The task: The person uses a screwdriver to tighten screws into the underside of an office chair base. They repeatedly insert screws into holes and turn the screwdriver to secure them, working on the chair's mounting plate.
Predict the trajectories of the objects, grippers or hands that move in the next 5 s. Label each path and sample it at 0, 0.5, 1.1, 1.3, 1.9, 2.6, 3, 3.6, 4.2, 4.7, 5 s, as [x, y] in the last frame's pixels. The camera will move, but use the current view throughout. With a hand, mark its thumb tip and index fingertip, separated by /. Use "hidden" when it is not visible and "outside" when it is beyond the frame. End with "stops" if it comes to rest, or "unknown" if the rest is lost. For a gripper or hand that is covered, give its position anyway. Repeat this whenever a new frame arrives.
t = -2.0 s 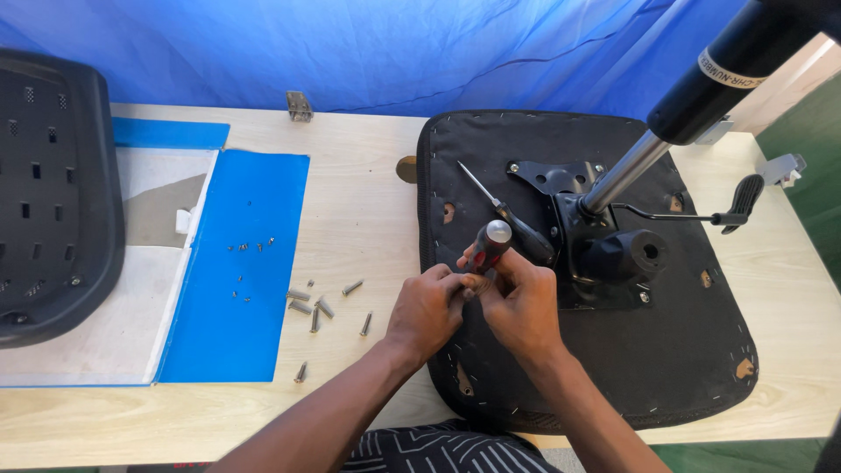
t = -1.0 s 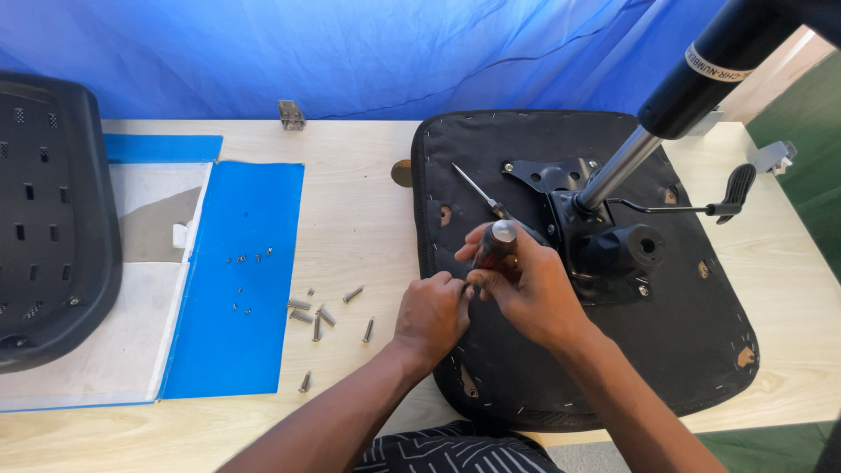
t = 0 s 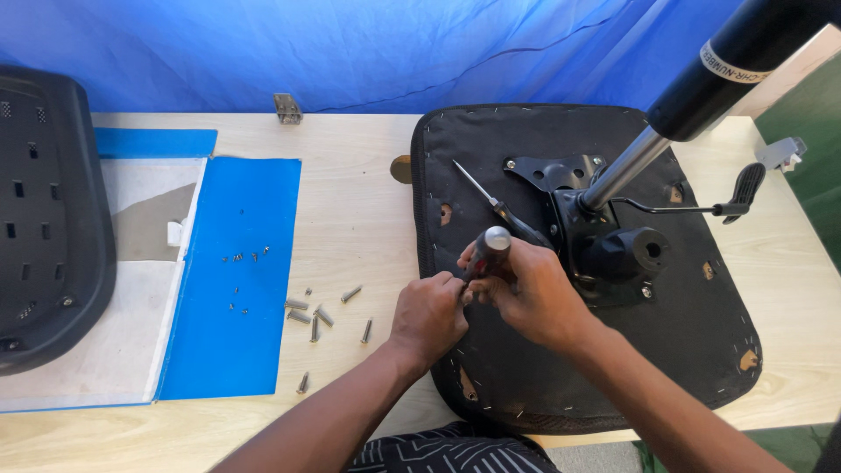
red and black screwdriver: [485, 258] [490, 266] [493, 267] [494, 265] [525, 249] [509, 255] [466, 246] [475, 243] stops
silver screw: [325, 315] [325, 315] [325, 315] [325, 315] [325, 315] [325, 315] hidden hidden [468, 323] [454, 325] [458, 327]
left hand: [467, 295]/[460, 301] [465, 294]/[458, 302] [467, 294]/[457, 300] [464, 302]/[471, 296] [463, 305]/[465, 304] [468, 313]/[465, 304] [360, 302]/[360, 292] [325, 302]/[316, 290] [471, 313]/[477, 299] [453, 305]/[459, 289] [461, 304]/[468, 291]
right hand: [479, 285]/[468, 261] [471, 284]/[477, 262] [471, 276]/[482, 261] [475, 277]/[483, 261] [472, 309]/[482, 329] [484, 267]/[483, 278] [462, 273]/[480, 271] [462, 294]/[500, 278] [498, 309]/[486, 307] [509, 322]/[504, 309] [493, 351]/[491, 332]

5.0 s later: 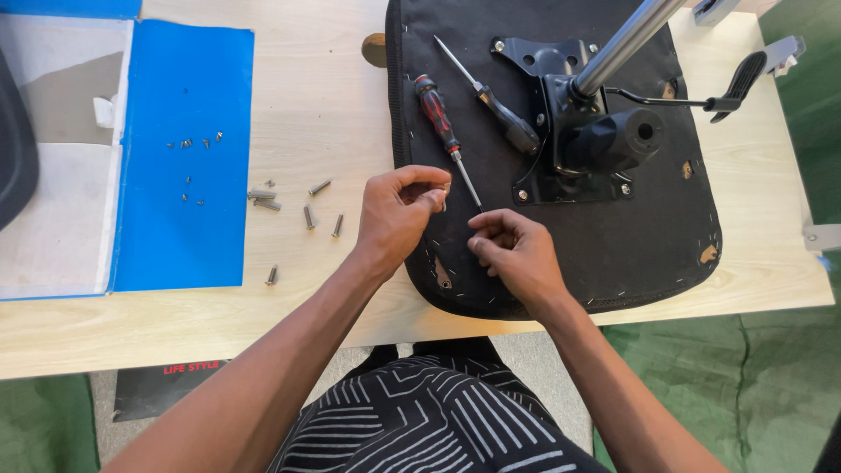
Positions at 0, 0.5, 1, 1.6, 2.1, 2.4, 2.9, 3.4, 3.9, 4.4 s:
silver screw: [443, 202] [460, 238] [461, 251] [480, 288] [489, 293] [480, 282] [470, 283] [474, 291] [464, 288] [463, 291]
left hand: [442, 193]/[450, 180] [459, 238]/[464, 225] [458, 245]/[466, 236] [449, 261]/[464, 254] [446, 272]/[465, 266] [441, 270]/[460, 265] [432, 272]/[469, 227] [437, 272]/[466, 239] [435, 276]/[463, 246] [434, 276]/[459, 246]
right hand: [472, 243]/[471, 226] [463, 253]/[461, 227] [459, 251]/[462, 242] [462, 287]/[465, 278] [466, 285]/[476, 281] [460, 276]/[469, 274] [449, 271]/[468, 290] [464, 292]/[458, 282] [450, 283]/[467, 289] [453, 291]/[462, 284]

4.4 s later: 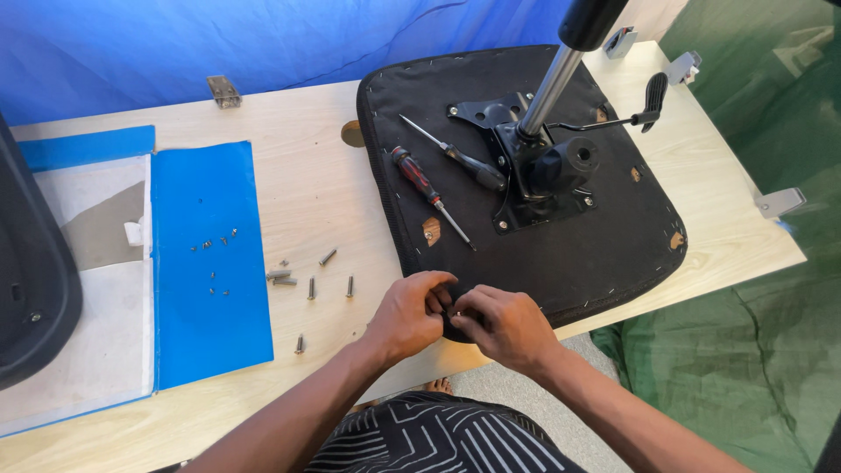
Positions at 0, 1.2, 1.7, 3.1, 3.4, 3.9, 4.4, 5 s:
red and black screwdriver: [434, 197] [430, 199] [453, 221] [496, 290] [482, 291] [503, 289] [493, 279] [490, 272]
left hand: [436, 312]/[452, 281] [455, 325]/[474, 312] [470, 327]/[470, 317] [473, 322]/[469, 318] [468, 324]/[465, 318] [469, 317]/[462, 314] [459, 321]/[467, 308] [470, 315]/[474, 310]
right hand: [454, 321]/[461, 313] [432, 237]/[456, 223] [461, 253]/[468, 244] [474, 314]/[473, 302] [463, 313]/[477, 302] [469, 307]/[480, 299] [478, 313]/[465, 270] [465, 302]/[483, 272]

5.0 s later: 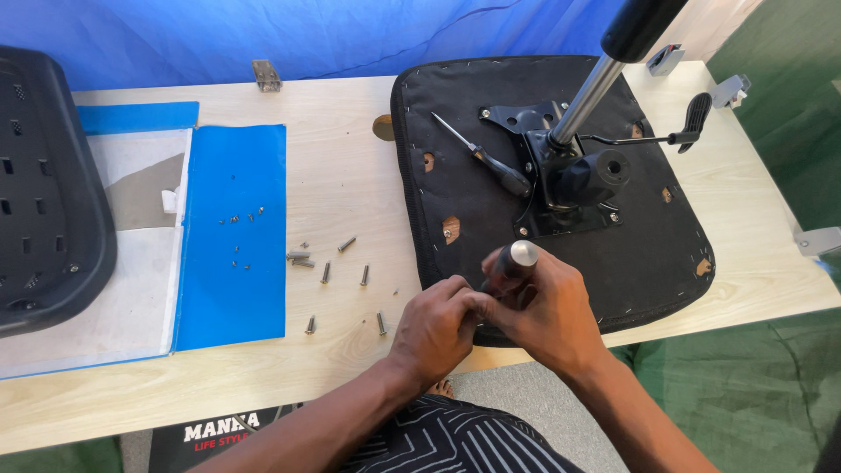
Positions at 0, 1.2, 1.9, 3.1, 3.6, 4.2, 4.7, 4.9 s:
red and black screwdriver: [502, 275] [503, 283] [499, 294] [522, 287] [507, 274] [497, 278] stops
left hand: [477, 315]/[482, 310] [488, 320]/[476, 290] [494, 328]/[487, 300] [505, 311]/[499, 282] [504, 302]/[497, 290] [493, 307]/[494, 293] [493, 306]/[489, 282] [501, 318]/[489, 290]
right hand: [473, 301]/[493, 272] [482, 313]/[499, 286] [476, 318]/[484, 278] [500, 312]/[501, 260] [488, 304]/[498, 254] [475, 308]/[501, 253] [474, 288]/[515, 269] [479, 310]/[494, 252]

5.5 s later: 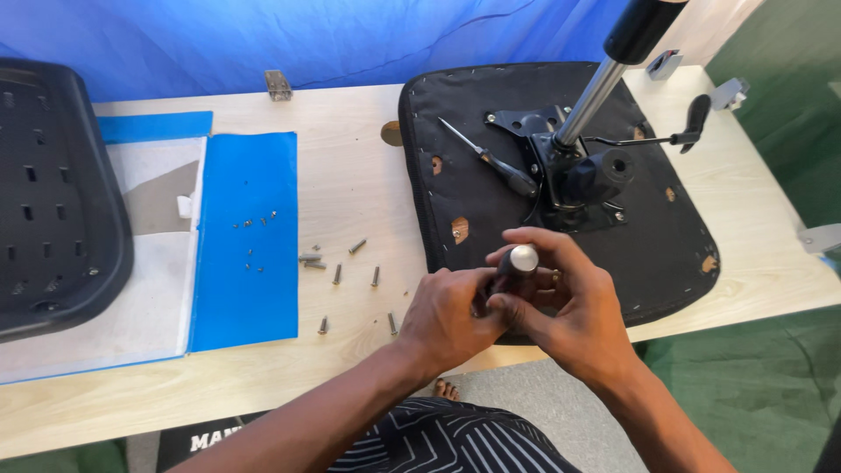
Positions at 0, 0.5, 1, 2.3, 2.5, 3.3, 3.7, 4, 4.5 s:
red and black screwdriver: [511, 273] [533, 287] [525, 290] [516, 270] [528, 266] [505, 273] [518, 277] [517, 269] [527, 284]
left hand: [510, 313]/[499, 299] [513, 308]/[512, 286] [519, 310]/[515, 284] [517, 306]/[509, 276] [516, 298]/[508, 274] [516, 305]/[505, 290] [509, 301]/[504, 279] [505, 296]/[505, 278] [513, 315]/[511, 283]
right hand: [495, 303]/[508, 242] [490, 297]/[513, 265] [488, 304]/[525, 272] [496, 292]/[525, 255] [495, 284]/[536, 243] [497, 300]/[510, 251] [492, 294]/[529, 243] [503, 297]/[515, 254] [488, 294]/[516, 247]

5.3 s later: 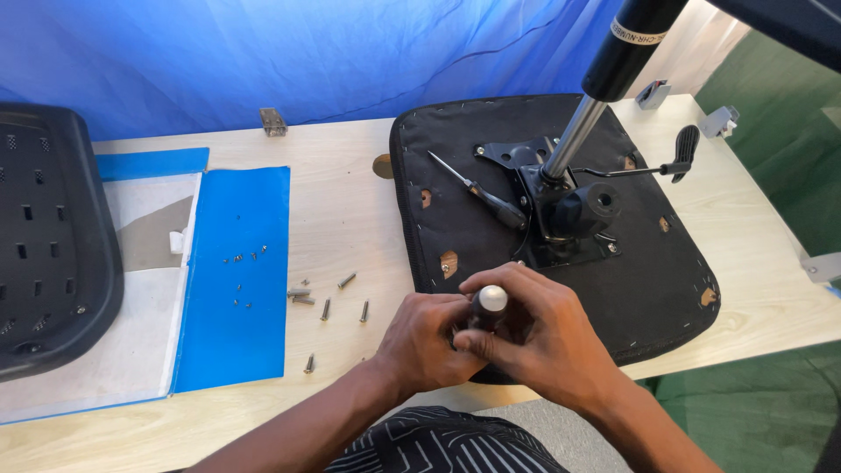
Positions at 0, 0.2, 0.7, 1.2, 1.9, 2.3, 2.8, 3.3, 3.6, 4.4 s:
red and black screwdriver: [484, 311] [478, 318] [482, 316] [497, 309] [490, 322] [495, 310] [488, 319] [490, 329] [489, 317] [466, 305]
left hand: [484, 347]/[474, 333] [489, 353]/[481, 334] [491, 344]/[480, 325] [493, 340]/[483, 314] [496, 354]/[489, 328] [485, 343]/[483, 319] [485, 345]/[479, 324] [495, 358]/[492, 326] [487, 343]/[476, 314] [475, 328]/[468, 304]
right hand: [461, 345]/[471, 295] [466, 351]/[466, 302] [480, 348]/[471, 291] [471, 341]/[479, 297] [483, 359]/[471, 322] [467, 340]/[483, 308] [468, 345]/[478, 312] [482, 356]/[475, 321] [466, 340]/[493, 303] [476, 320]/[461, 276]

